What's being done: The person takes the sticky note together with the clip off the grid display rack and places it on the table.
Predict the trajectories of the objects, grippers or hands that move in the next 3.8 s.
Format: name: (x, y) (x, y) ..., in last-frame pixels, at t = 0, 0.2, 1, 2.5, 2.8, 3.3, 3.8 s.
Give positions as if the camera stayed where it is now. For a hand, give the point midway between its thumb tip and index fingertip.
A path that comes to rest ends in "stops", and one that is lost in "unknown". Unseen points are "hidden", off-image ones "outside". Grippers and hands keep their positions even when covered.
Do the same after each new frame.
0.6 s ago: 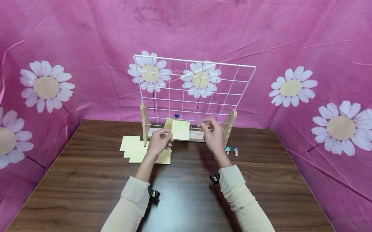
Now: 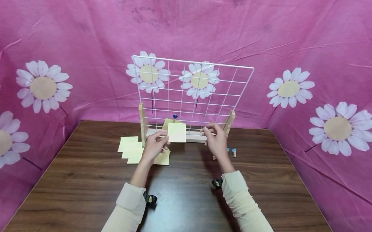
yellow sticky note: (177, 132) (175, 133) (171, 136) (168, 148) stops
small wooden clip: (202, 131) (204, 133) (209, 137) (220, 147) (220, 150) (220, 152) (220, 153)
left hand: (172, 137) (170, 138) (165, 141) (161, 154) stops
right hand: (208, 127) (210, 129) (214, 135) (228, 146) (229, 149) (229, 151) (228, 153)

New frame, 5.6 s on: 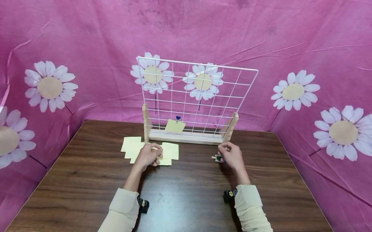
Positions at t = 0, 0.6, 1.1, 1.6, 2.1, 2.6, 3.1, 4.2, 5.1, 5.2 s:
left hand: (165, 151) (166, 146) (167, 140) (169, 135) (170, 132) (169, 129) (167, 124) (171, 120) stops
right hand: (224, 148) (218, 143) (209, 137) (203, 133) (196, 129) (190, 125) (185, 121) (179, 116) stops

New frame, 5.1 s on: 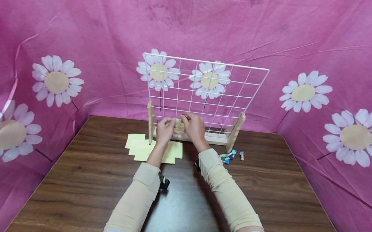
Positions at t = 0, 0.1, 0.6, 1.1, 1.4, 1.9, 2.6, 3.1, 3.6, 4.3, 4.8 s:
yellow sticky note: (180, 125) (180, 125) (180, 126) (180, 126) (181, 127) (181, 128) (180, 135) (178, 141) (178, 145) (179, 148) (177, 151)
wooden clip with dark blue heart: (183, 117) (183, 117) (183, 118) (184, 118) (186, 120) (190, 122) (198, 129) (206, 136) (218, 139) (225, 142) (226, 147)
left hand: (179, 120) (179, 120) (178, 120) (177, 120) (178, 121) (177, 123) (177, 128) (176, 131) (176, 134) (177, 138) (175, 142)
right hand: (184, 114) (184, 114) (184, 115) (186, 114) (189, 115) (194, 117) (202, 126) (210, 132) (223, 136) (230, 141) (231, 146)

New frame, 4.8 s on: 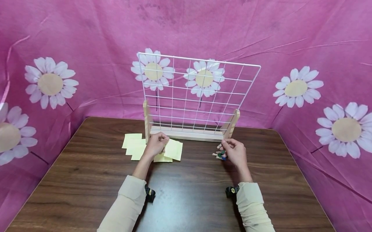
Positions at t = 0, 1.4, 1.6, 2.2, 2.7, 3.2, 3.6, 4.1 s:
wooden clip with dark blue heart: (222, 144) (221, 150) stops
right hand: (226, 143) (226, 148) stops

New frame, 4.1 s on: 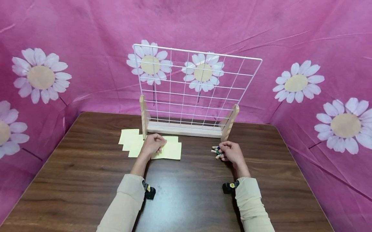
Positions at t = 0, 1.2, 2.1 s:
right hand: (224, 146) (222, 140) (217, 135)

